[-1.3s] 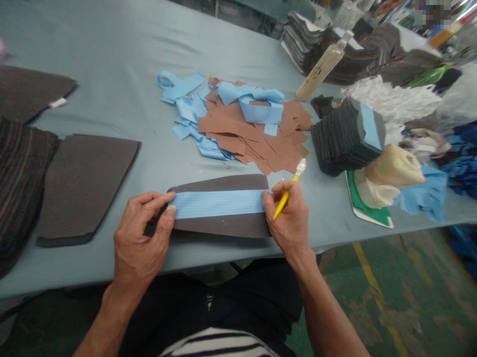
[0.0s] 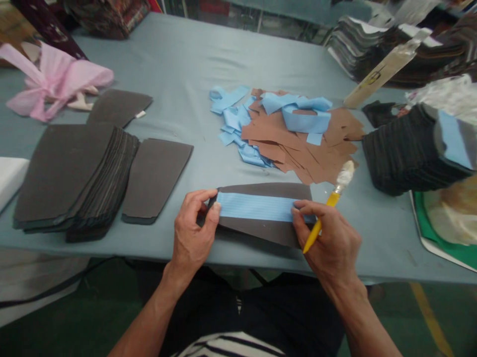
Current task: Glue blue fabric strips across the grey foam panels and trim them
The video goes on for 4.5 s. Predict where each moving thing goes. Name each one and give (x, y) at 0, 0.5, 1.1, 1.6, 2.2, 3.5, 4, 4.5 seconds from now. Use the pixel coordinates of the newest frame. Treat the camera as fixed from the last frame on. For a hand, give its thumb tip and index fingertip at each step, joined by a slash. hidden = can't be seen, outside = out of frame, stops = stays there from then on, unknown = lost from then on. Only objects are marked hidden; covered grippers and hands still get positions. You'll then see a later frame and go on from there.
left hand: (216, 203)/(217, 194) (222, 198)/(214, 186) (216, 193)/(212, 179) (218, 188)/(213, 180) (223, 191)/(216, 184) (220, 189)/(215, 185) (249, 243)/(243, 202) (245, 234)/(235, 194)

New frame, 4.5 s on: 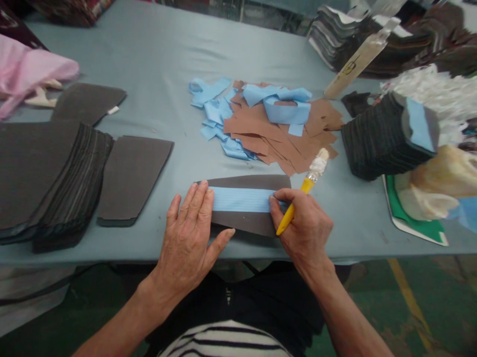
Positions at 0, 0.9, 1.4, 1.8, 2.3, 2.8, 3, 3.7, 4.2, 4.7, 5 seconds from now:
yellow-handled glue brush: (303, 191) (304, 191) (303, 191) (314, 195) (280, 200) (298, 214) (300, 214) (319, 219) (318, 215) (315, 210) (314, 212)
light blue fabric strip: (238, 200) (242, 200) (241, 199) (246, 199) (248, 197) (254, 199) stops
grey foam panel: (134, 178) (134, 178) (134, 178) (134, 178) (134, 178) (134, 178) (134, 178) (134, 178) (139, 171) (135, 167) (163, 159)
left hand: (228, 228)/(215, 189) (241, 233)/(229, 195) (254, 235)/(239, 192) (249, 231)/(240, 190) (243, 226)/(240, 192) (245, 227)/(241, 191) (243, 225)/(239, 191) (163, 193)/(141, 173) (148, 188)/(139, 180) (134, 188)/(130, 189) (150, 181)/(143, 189)
right hand: (275, 196)/(276, 199) (275, 196)/(277, 198) (276, 196)/(278, 197) (289, 198)/(288, 202) (254, 205)/(254, 201) (265, 223)/(276, 210) (266, 225)/(278, 211) (290, 231)/(299, 211) (287, 225)/(296, 204) (293, 219)/(297, 201) (293, 218)/(296, 201)

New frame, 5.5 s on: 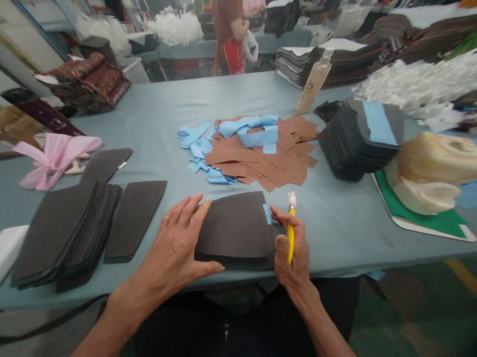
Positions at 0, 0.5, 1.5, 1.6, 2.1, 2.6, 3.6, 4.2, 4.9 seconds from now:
yellow-handled glue brush: (291, 226) (288, 235) (318, 229) (333, 235) (235, 221) (195, 223) (190, 214) (188, 221) (196, 210)
left hand: (211, 260)/(207, 204) (214, 253)/(217, 198) (235, 253)/(232, 209) (245, 257)/(240, 219) (251, 262)/(244, 232) (244, 250)/(250, 228) (249, 251)/(249, 220) (244, 247)/(247, 222) (249, 253)/(246, 222)
right hand: (276, 235)/(276, 216) (250, 263)/(272, 239) (288, 233)/(295, 233) (311, 226)/(307, 227) (226, 204)/(227, 222) (177, 212)/(194, 233) (171, 206)/(187, 223) (168, 214)/(185, 232) (180, 195)/(192, 213)

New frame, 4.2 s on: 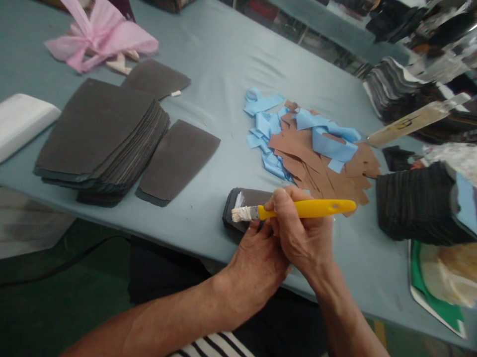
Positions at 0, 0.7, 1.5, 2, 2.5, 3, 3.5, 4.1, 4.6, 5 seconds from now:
yellow-handled glue brush: (293, 210) (318, 205) (348, 225) (301, 202) (304, 206) (380, 220) (425, 259) (403, 250) (401, 249) (425, 258)
left hand: (286, 248)/(298, 226) (291, 256)/(302, 227) (285, 253)/(295, 226) (293, 253)/(305, 221) (289, 254)/(297, 228) (288, 258)/(299, 227) (287, 249)/(298, 226) stops
right hand: (272, 189)/(267, 214) (310, 179)/(293, 201) (337, 198)/(317, 224) (282, 178)/(276, 204) (286, 181)/(280, 207) (381, 190)/(356, 213) (452, 242)/(401, 248) (418, 230)/(370, 241) (410, 231)/(370, 243) (421, 233)/(381, 246)

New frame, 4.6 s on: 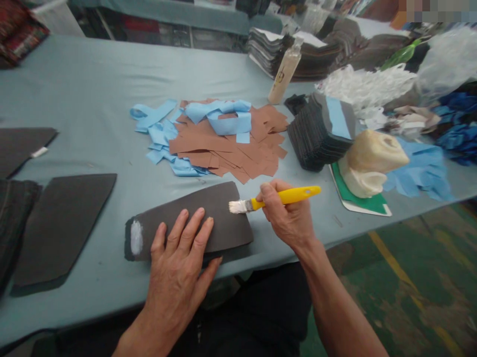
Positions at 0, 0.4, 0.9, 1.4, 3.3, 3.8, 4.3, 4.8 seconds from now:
yellow-handled glue brush: (275, 198) (286, 197) (283, 200) (306, 197) hidden (281, 190) (197, 180) (202, 196)
light blue fabric strip: (230, 125) (230, 125) (230, 125) (230, 125) (172, 113) (98, 195) (134, 231) (156, 240)
left hand: (211, 247)/(212, 220) (211, 247)/(212, 220) (212, 247)/(213, 220) (211, 251)/(212, 221) (185, 76)/(184, 111) unknown
right hand: (266, 182)/(263, 204) (269, 180)/(265, 203) (270, 179)/(266, 203) (308, 176)/(290, 196) unknown

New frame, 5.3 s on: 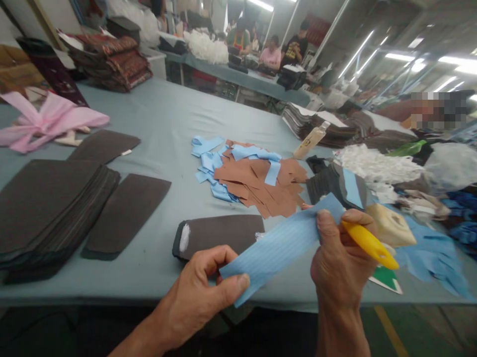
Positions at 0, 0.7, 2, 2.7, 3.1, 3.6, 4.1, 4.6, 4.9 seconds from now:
yellow-handled glue brush: (358, 234) (360, 316) (270, 258) (235, 222) (213, 219) stops
light blue fabric strip: (282, 248) (279, 281) (248, 279) (233, 249) (217, 245) stops
left hand: (250, 277)/(234, 286) (262, 272)/(244, 280) (236, 273)/(235, 284) (213, 280)/(222, 262) (212, 281)/(219, 266) stops
right hand: (318, 209)/(336, 220) (317, 290)/(335, 297) (240, 264)/(254, 264) (211, 234)/(224, 229) (193, 234)/(205, 228) (193, 234)/(204, 228) stops

